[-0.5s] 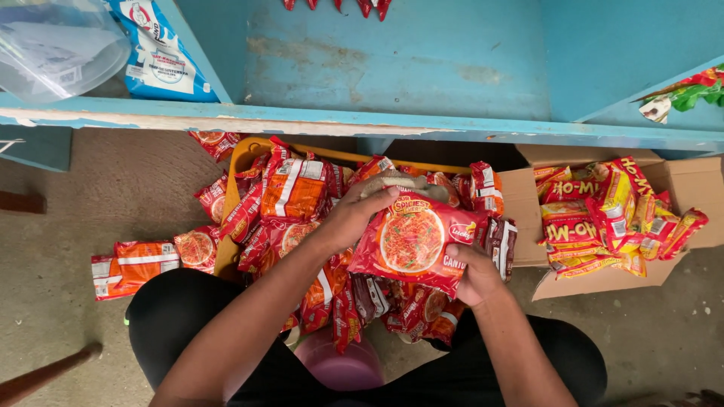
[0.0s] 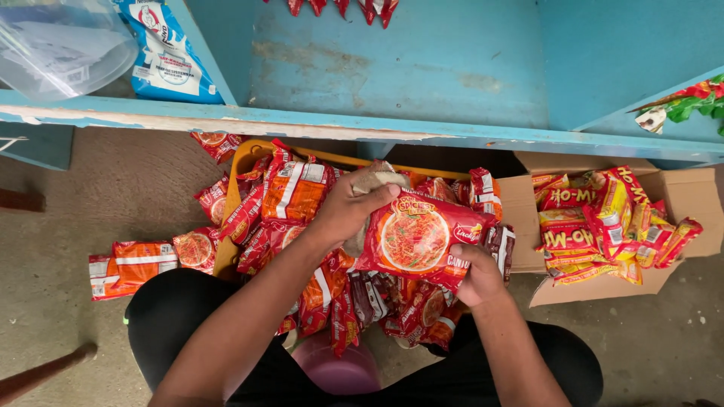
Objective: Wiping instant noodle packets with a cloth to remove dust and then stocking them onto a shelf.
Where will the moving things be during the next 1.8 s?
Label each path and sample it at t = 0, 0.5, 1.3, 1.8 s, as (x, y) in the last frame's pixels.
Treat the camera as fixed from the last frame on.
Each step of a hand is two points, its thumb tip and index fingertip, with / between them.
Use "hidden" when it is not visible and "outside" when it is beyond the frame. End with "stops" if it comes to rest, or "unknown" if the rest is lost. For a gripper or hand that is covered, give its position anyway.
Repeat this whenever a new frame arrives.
red instant noodle packet: (420, 240) (434, 221) (429, 241) (437, 222)
beige cloth: (376, 184) (359, 155) (420, 207) (377, 170)
left hand: (397, 192)/(400, 180) (377, 180)/(359, 147) (402, 220)/(404, 177) (385, 186)/(385, 132)
right hand: (455, 254)/(444, 227) (449, 244)/(456, 217) (450, 254)/(457, 220) (458, 250)/(462, 215)

